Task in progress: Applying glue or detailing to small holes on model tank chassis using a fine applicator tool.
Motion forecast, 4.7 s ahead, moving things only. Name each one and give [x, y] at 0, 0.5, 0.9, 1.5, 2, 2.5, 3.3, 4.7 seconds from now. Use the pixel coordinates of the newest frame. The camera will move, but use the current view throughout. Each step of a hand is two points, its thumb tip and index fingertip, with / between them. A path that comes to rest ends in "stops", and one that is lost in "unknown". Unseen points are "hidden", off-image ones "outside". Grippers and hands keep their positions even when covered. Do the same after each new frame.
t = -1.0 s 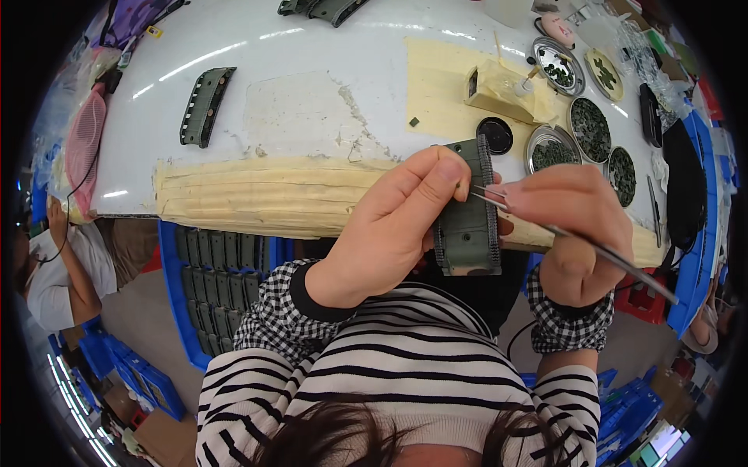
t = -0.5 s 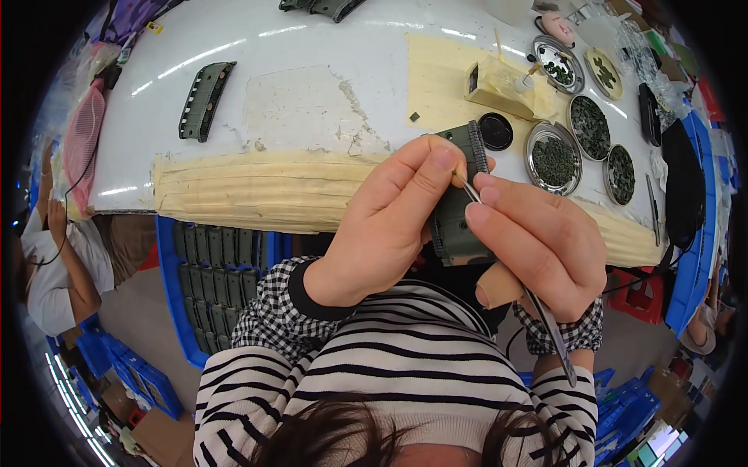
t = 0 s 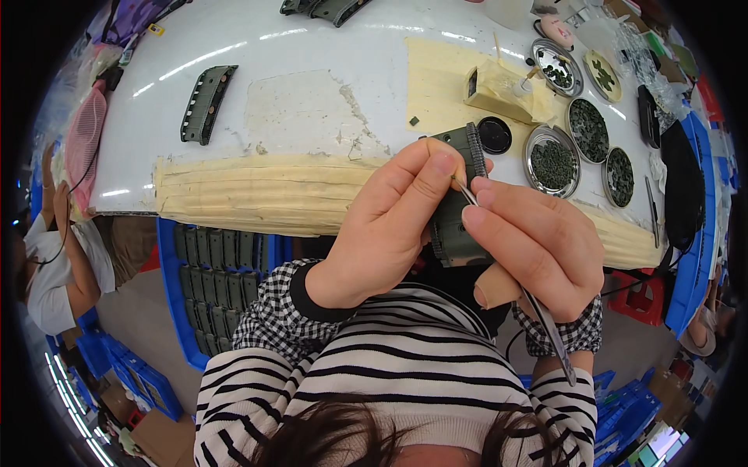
green model tank chassis: [458, 196] [457, 193] [457, 192] [440, 180] [392, 166] [371, 152] [400, 141] [405, 151]
metal tweezers: [524, 286] [529, 281] [532, 277] [607, 212] [560, 164] [560, 163] [551, 236] [518, 276]
left hand: [439, 149]/[460, 184] [437, 148]/[458, 183] [436, 146]/[459, 181] [432, 164]/[441, 111] [389, 160]/[389, 103] [346, 137]/[371, 107] [379, 124]/[395, 100] [381, 138]/[399, 95]
right hand: [458, 277]/[475, 213] [465, 296]/[473, 208] [465, 271]/[474, 207] [592, 199]/[552, 165] [526, 142]/[516, 137] [528, 143]/[516, 138] [514, 226]/[485, 197] [458, 282]/[464, 233]

